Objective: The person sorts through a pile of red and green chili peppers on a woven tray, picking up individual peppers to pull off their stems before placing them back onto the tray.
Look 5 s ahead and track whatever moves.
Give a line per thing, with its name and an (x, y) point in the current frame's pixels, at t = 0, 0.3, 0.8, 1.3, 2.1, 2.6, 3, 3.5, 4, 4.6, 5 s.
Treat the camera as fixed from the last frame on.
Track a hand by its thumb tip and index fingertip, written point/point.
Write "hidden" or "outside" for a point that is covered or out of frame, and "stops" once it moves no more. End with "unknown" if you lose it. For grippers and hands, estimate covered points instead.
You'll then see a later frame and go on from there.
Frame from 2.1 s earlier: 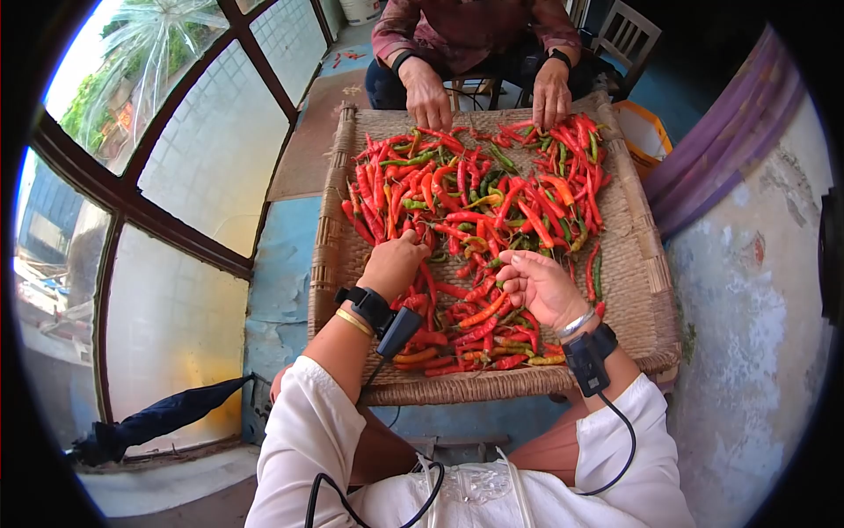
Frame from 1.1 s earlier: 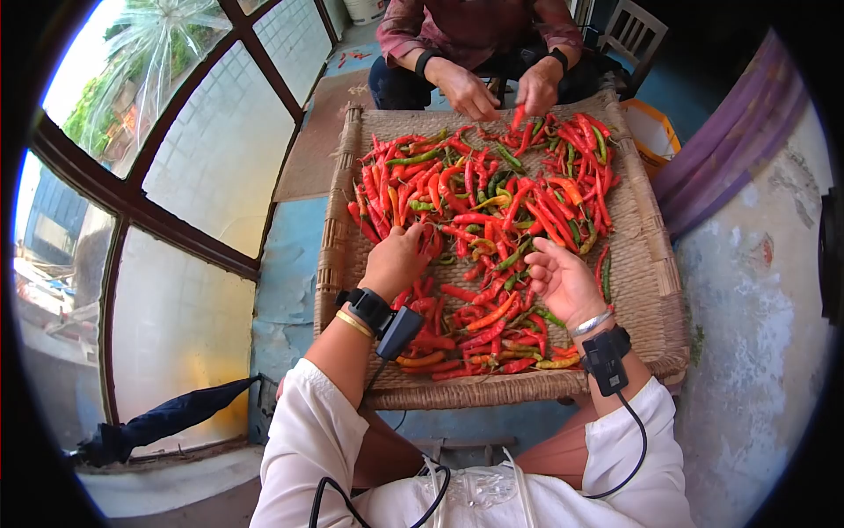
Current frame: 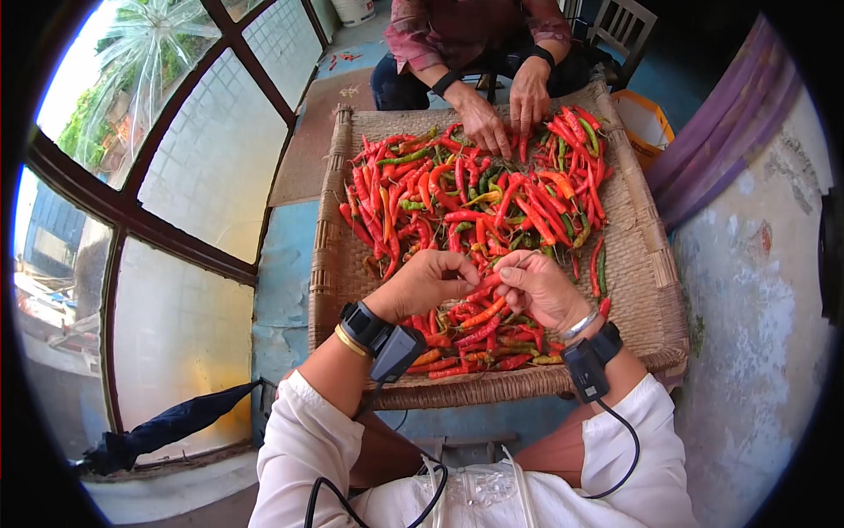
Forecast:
small red chili pepper: (485, 284) (540, 207) hidden hidden hidden hidden hidden hidden hidden hidden hidden
red chili pepper: hidden hidden (458, 296) (485, 297) hidden hidden hidden hidden hidden hidden hidden
long red chili pepper: hidden hidden hidden hidden hidden hidden (493, 278) (510, 244) hidden hidden hidden
thick red chili pepper: hidden hidden hidden hidden hidden hidden hidden hidden hidden (437, 261) (505, 289)
left hand: (470, 288)/(475, 286) (447, 279)/(449, 268) (440, 295)/(446, 283) (486, 290)/(487, 250) (397, 237)/(384, 213) (416, 240)/(414, 230) (490, 300)/(487, 294) (462, 274)/(463, 268) (397, 246)/(389, 230) (434, 249)/(433, 244) (490, 318)/(494, 311)
right hand: (505, 265)/(501, 270) (568, 219)/(561, 220) (504, 270)/(494, 267) (493, 281)/(483, 262) (553, 230)/(543, 231) (522, 250)/(510, 248) (491, 286)/(479, 261) (546, 230)/(540, 230) (539, 238)/(524, 236) (515, 254)/(501, 256) (514, 258)/(502, 267)

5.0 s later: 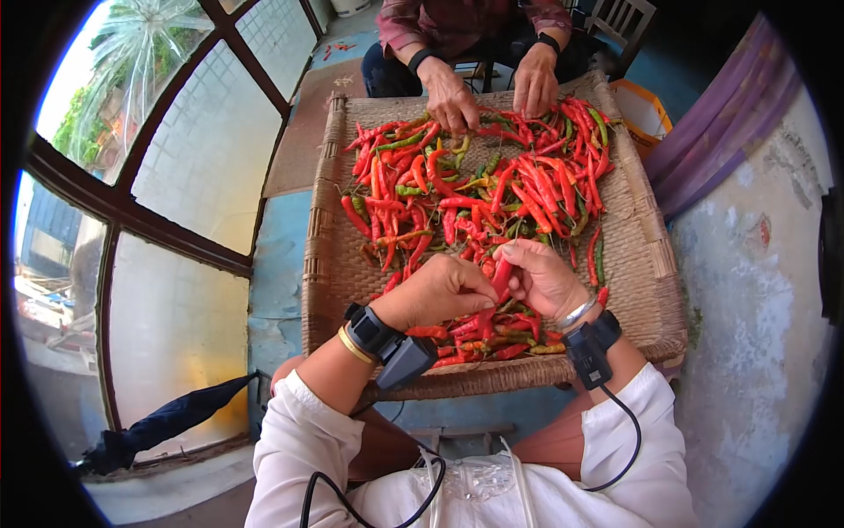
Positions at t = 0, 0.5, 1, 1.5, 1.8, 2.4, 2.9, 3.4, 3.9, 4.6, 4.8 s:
thick red chili pepper: (501, 277) (520, 216) (527, 189) stops
left hand: (486, 306)/(490, 299) (412, 239)/(412, 227) (403, 247)/(402, 242) (446, 260)/(445, 251) (419, 265)/(407, 259) (471, 284)/(467, 280) (405, 278)/(394, 274) (416, 297)/(403, 291) (476, 282)/(474, 277) (465, 321)/(468, 306) (458, 323)/(460, 309)
right hand: (510, 246)/(498, 255) (564, 208)/(556, 205) (521, 235)/(506, 235) (520, 237)/(512, 238) (567, 208)/(557, 207) (496, 258)/(487, 261) (568, 211)/(560, 211) (514, 240)/(501, 241) (477, 281)/(474, 275) (534, 232)/(521, 228) (505, 262)/(496, 253)

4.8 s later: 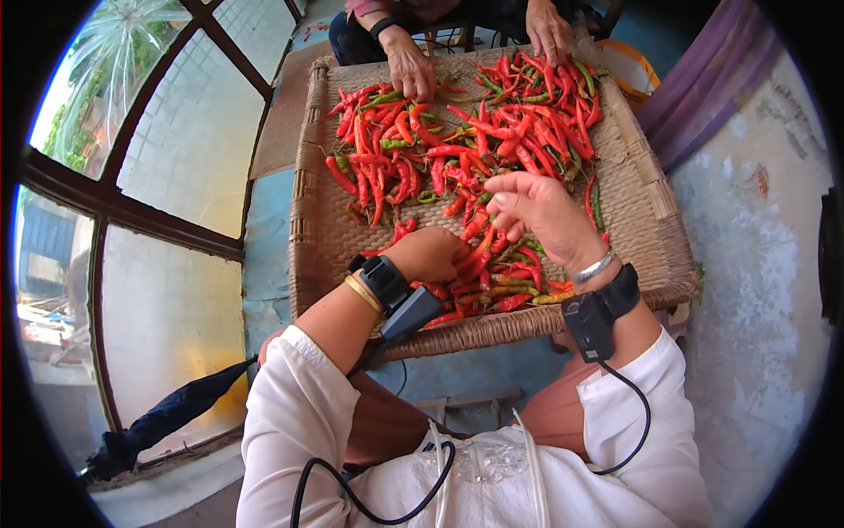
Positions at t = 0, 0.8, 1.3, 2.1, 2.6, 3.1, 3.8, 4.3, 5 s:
orange-red chili pepper: hidden (483, 221) (506, 181) hidden hidden hidden hidden hidden hidden
plump red chili pepper: hidden hidden hidden (420, 246) (457, 205) (455, 196) (535, 125) hidden hidden
wrinkled red chili pepper: hidden hidden hidden hidden hidden hidden hidden (436, 281) (464, 180)
left hand: (454, 275)/(455, 261) (468, 215)/(468, 197) (425, 216)/(425, 202) (411, 247)/(421, 235) (448, 233)/(447, 237) (450, 219)/(445, 224) (436, 261)/(434, 252) (423, 283)/(419, 273) (412, 223)/(412, 212)
right hand: (498, 195)/(488, 189) (488, 207)/(480, 206) (549, 158)/(529, 166) (479, 213)/(469, 210) (469, 228)/(463, 216) (490, 182)/(481, 188) (565, 136)/(554, 136) (482, 202)/(472, 202) (489, 194)/(486, 208)

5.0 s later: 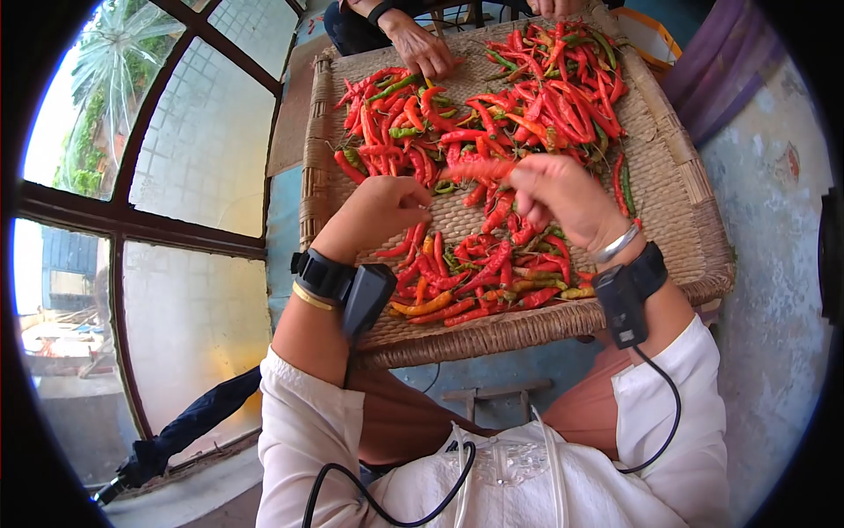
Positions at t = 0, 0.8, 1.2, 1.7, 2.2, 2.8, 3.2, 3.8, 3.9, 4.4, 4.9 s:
red chili pepper: hidden hidden hidden (451, 231) (482, 207) (563, 104) hidden hidden hidden hidden hidden
small red chili pepper: hidden hidden hidden hidden hidden hidden hidden hidden hidden (519, 170) (508, 216)
left hand: (426, 220)/(426, 207) (436, 240)/(428, 231) (483, 227)/(482, 217) (450, 230)/(448, 214) (471, 221)/(470, 210) (412, 180)/(409, 174) (420, 183)/(414, 171) (564, 180)/(578, 158) (564, 169)/(579, 152) (506, 190)/(509, 181) (498, 216)/(500, 202)
right hand: (508, 184)/(506, 201) (514, 172)/(504, 184) (483, 217)/(485, 209) (576, 127)/(564, 130) (486, 213)/(482, 200) (594, 115)/(583, 117) (596, 115)/(587, 118) (609, 107)/(606, 112) (602, 111)/(596, 114) (532, 174)/(533, 169) (511, 187)/(506, 190)

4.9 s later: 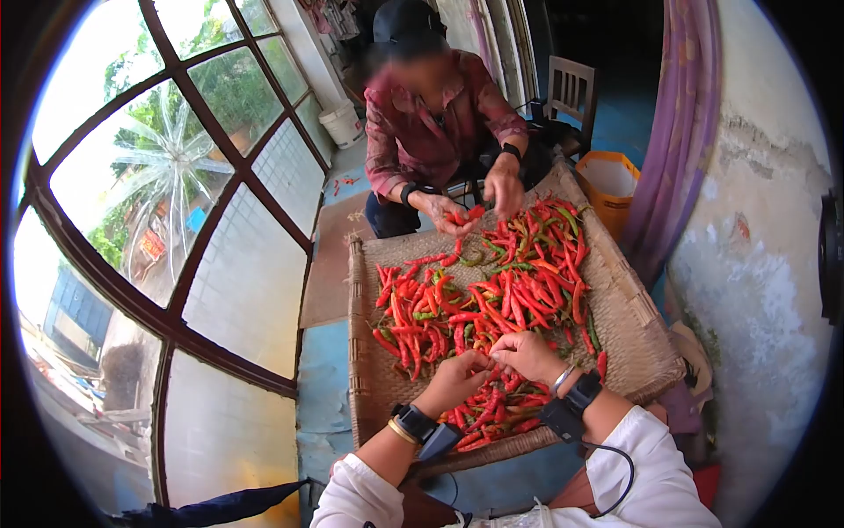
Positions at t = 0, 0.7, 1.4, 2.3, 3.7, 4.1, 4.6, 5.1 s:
red chili pepper: hidden (514, 317) (480, 359) hidden hidden hidden hidden hidden
long orange chili pepper: hidden hidden hidden hidden (496, 340) (485, 351) (450, 353) (438, 362)
left hand: (488, 373)/(489, 364) (454, 381)/(451, 377) (469, 368)/(471, 354) (463, 376)/(469, 359) (452, 363)/(454, 353) (479, 367)/(481, 364) (439, 365)/(438, 358) (462, 361)/(467, 343)
right hand: (495, 354)/(492, 356) (515, 330)/(518, 318) (488, 359)/(482, 356) (517, 362)/(519, 358) (499, 326)/(490, 339) (486, 348)/(483, 349) (496, 334)/(496, 333) (487, 366)/(486, 363)

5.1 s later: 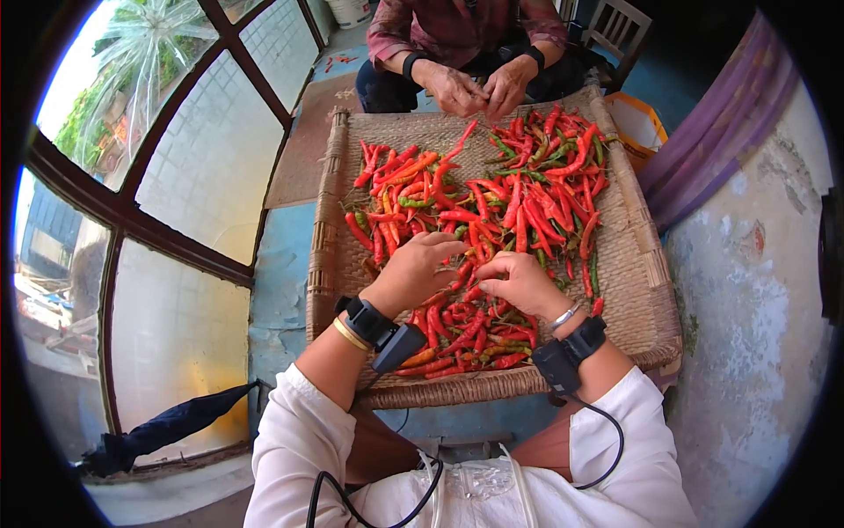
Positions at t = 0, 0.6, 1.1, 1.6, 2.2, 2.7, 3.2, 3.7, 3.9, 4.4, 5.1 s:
long orange chili pepper: (427, 268) (407, 281) (407, 281) (407, 281) (407, 281) (407, 281) hidden hidden hidden hidden hidden
orange-red chili pepper: hidden hidden (481, 236) (467, 273) hidden hidden hidden hidden hidden hidden hidden
slender orange chili pepper: hidden hidden hidden hidden (514, 279) (488, 287) (473, 264) hidden hidden hidden hidden
left hand: (454, 271)/(465, 250) (413, 265)/(415, 255) (450, 266)/(461, 238) (465, 281)/(469, 267) (451, 264)/(451, 256) (495, 299)/(495, 304) (452, 269)/(456, 273) (446, 279)/(449, 269) (458, 285)/(460, 275) (467, 269)/(469, 247) (425, 259)/(423, 254)
right hand: (482, 284)/(481, 280) (512, 270)/(512, 254) (492, 269)/(488, 260) (482, 280)/(472, 272) (521, 237)/(512, 224) (484, 263)/(471, 253) (488, 257)/(481, 257) (505, 278)/(499, 268) (510, 278)/(510, 275) (485, 261)/(485, 258) (483, 304)/(469, 284)

